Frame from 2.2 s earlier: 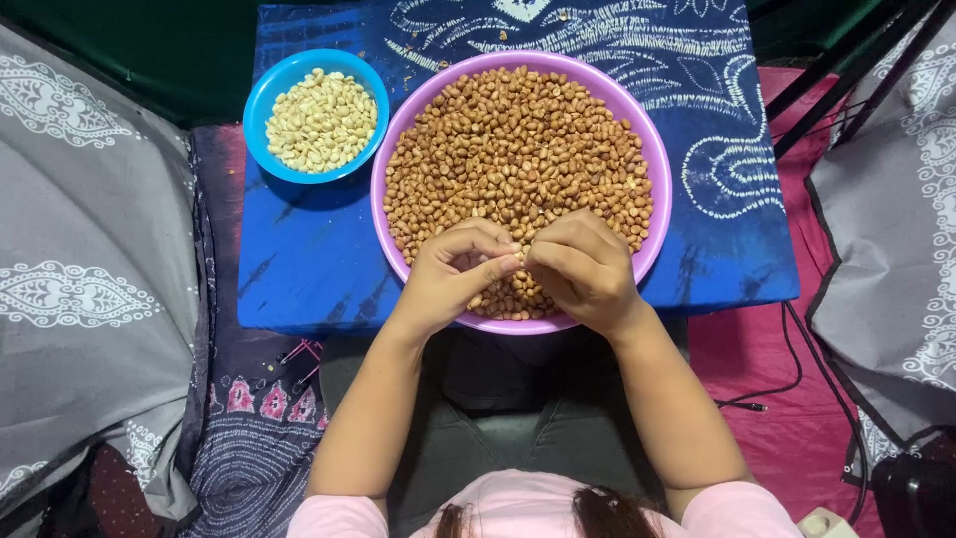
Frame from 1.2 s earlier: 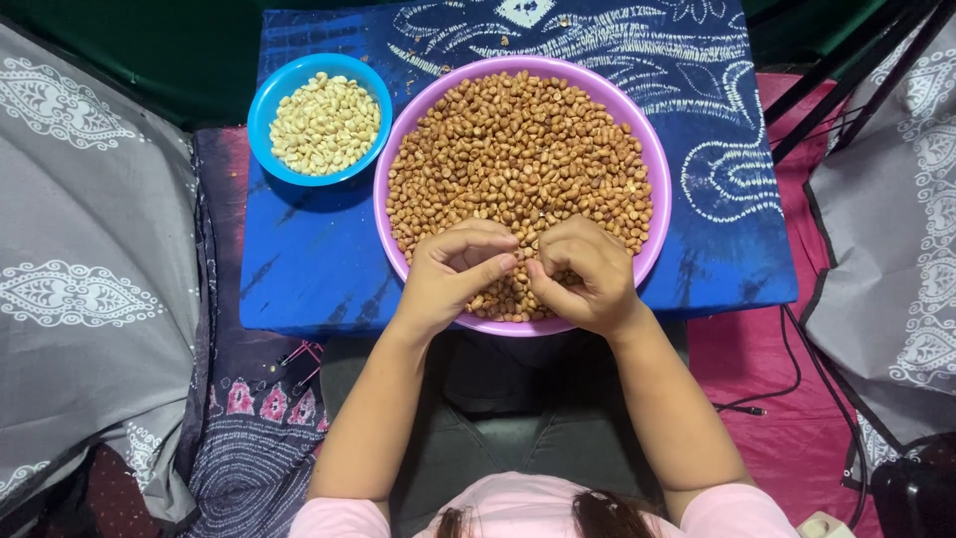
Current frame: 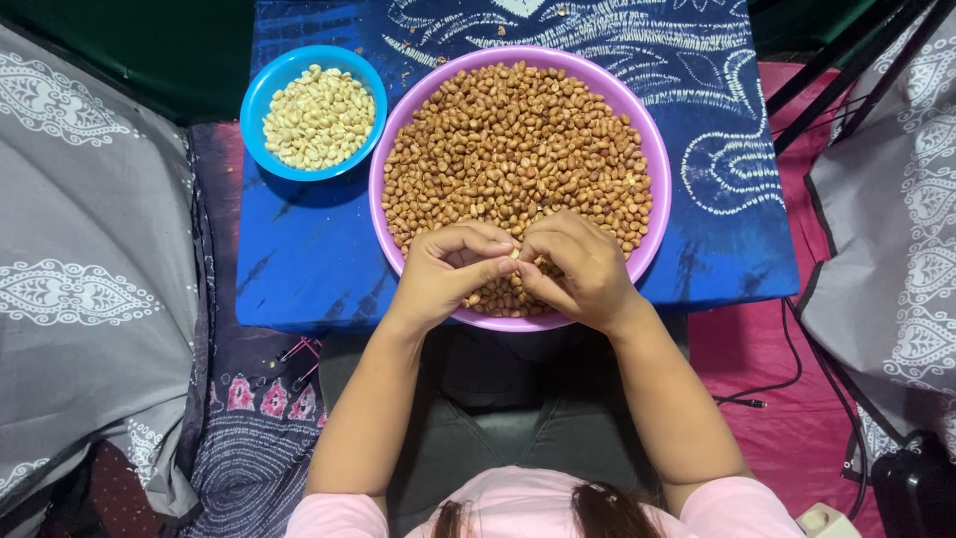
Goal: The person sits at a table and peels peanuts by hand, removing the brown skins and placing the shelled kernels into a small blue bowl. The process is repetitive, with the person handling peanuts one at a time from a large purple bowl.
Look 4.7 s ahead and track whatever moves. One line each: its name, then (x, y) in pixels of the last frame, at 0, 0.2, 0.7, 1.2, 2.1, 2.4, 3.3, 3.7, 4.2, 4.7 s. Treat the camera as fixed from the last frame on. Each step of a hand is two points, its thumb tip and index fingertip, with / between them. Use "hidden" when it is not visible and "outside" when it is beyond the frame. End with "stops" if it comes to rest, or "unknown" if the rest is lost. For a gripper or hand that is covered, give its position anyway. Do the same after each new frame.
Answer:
right hand: (518, 256)/(526, 256) (516, 259)/(529, 259) (516, 257)/(525, 255) (517, 256)/(523, 256) (523, 256)/(535, 253) (516, 255)/(571, 269) (521, 250)/(552, 272) (523, 243)/(520, 247) (519, 241)/(522, 248) (531, 236)/(535, 248)

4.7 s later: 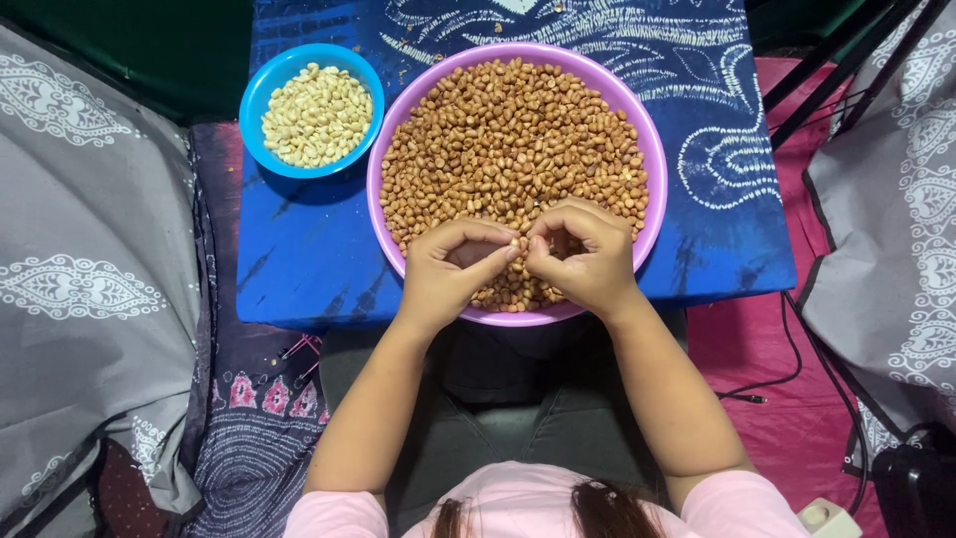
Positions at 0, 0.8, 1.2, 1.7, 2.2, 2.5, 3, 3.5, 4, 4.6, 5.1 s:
right hand: (531, 233)/(535, 245) (520, 240)/(522, 245) (521, 240)/(525, 246) (517, 244)/(524, 240) (515, 244)/(519, 244) (517, 249)/(517, 241) (518, 253)/(521, 252) (512, 252)/(519, 248) (516, 252)/(525, 255) (523, 250)/(549, 268) (522, 245)/(522, 244)

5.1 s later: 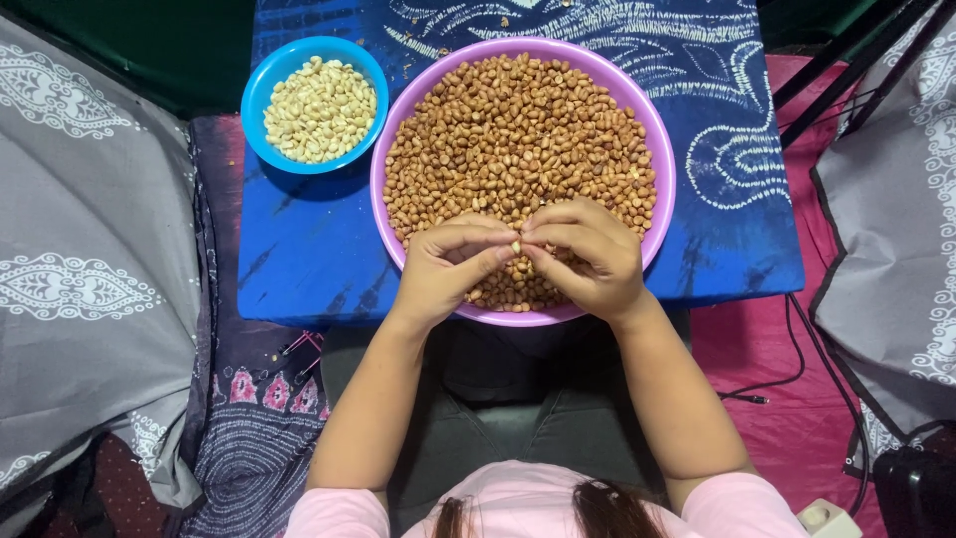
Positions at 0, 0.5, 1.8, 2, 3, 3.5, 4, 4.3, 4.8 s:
right hand: (526, 241)/(526, 240) (523, 244)/(524, 241) (524, 243)/(544, 253) (522, 245)/(535, 251) (522, 235)/(524, 246) stops

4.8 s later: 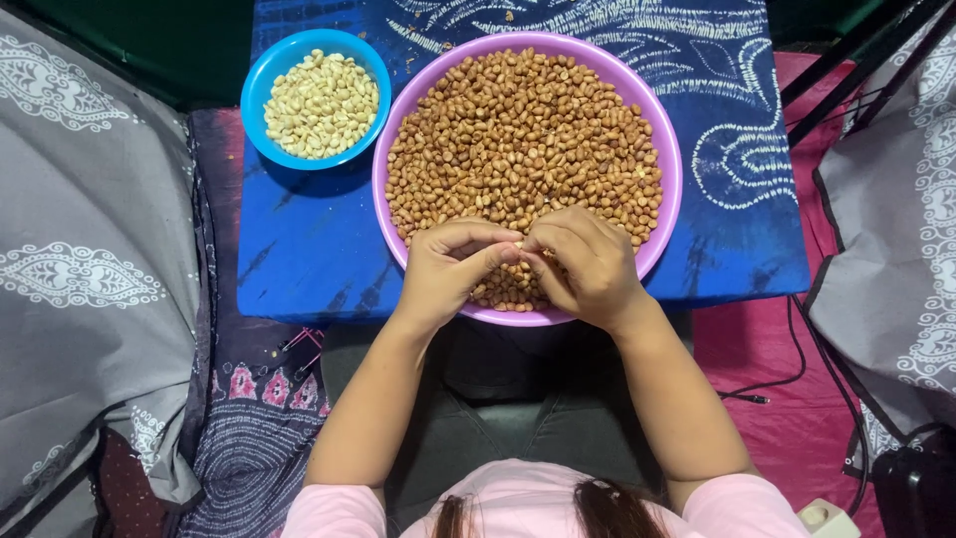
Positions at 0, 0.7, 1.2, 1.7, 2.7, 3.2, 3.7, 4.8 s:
right hand: (525, 249)/(529, 245) (523, 246)/(535, 250) (523, 245)/(528, 242) (525, 248)/(534, 248) (526, 245)/(534, 246) (522, 250)/(529, 251) (521, 249)/(546, 262) (519, 253)/(528, 256)

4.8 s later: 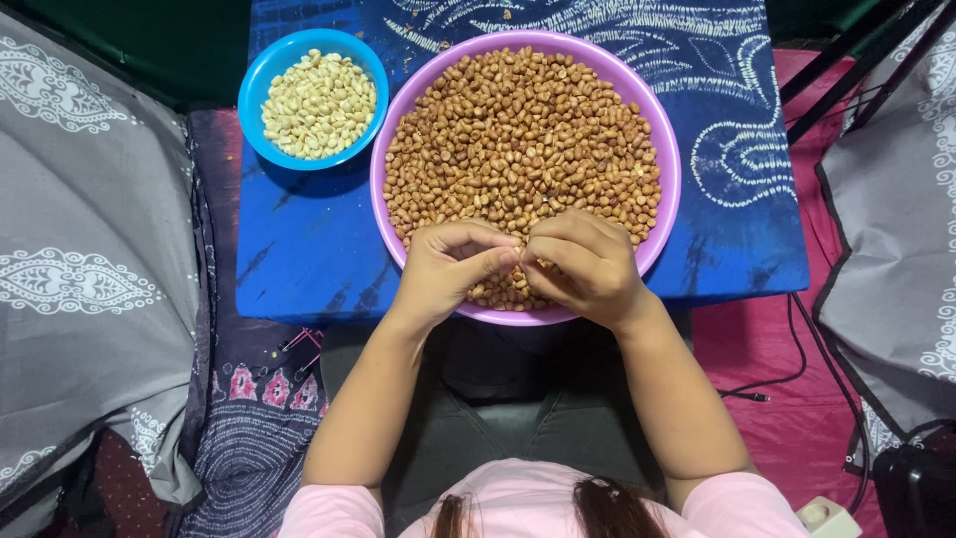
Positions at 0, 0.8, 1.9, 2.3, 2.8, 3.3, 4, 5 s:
left hand: (513, 254)/(511, 240) (509, 243)/(515, 230) (511, 242)/(515, 229) (514, 243)/(519, 229) (513, 243)/(515, 230) (505, 234)/(511, 221) (514, 242)/(518, 233) (510, 234)/(514, 224)
right hand: (518, 251)/(527, 254) (528, 239)/(528, 232) (517, 252)/(531, 241) (523, 243)/(525, 240) (524, 245)/(532, 243) (531, 238)/(546, 246) (520, 247)/(524, 248) (520, 240)/(521, 235)

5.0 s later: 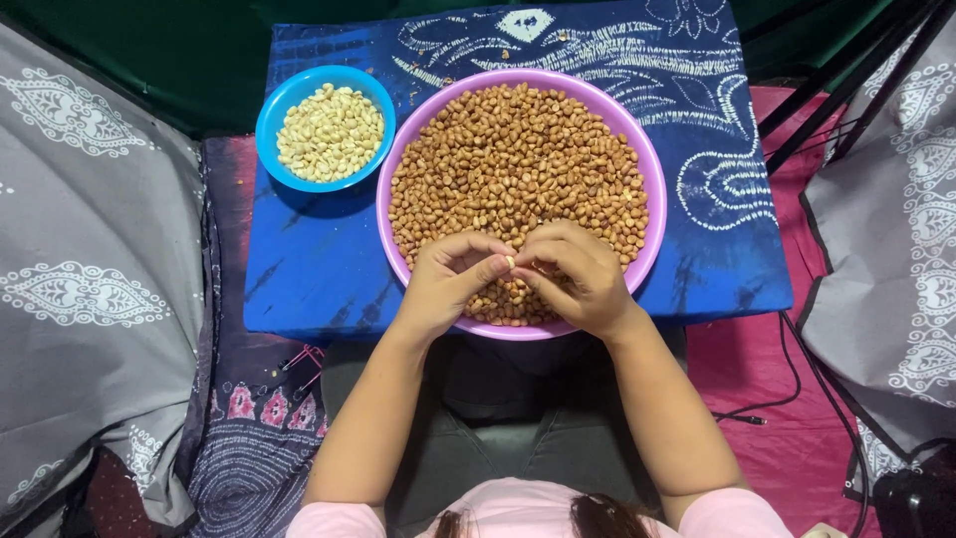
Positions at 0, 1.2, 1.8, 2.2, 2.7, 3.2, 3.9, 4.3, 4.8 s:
peanut: (509, 262) (510, 254) (514, 254) (519, 257) (509, 248) stops
right hand: (517, 263)/(517, 258) (518, 260)/(536, 269) (517, 256)/(519, 253) (512, 256)/(517, 252) (515, 251)/(511, 247) (513, 250)/(513, 242) (512, 249)/(512, 243) stops

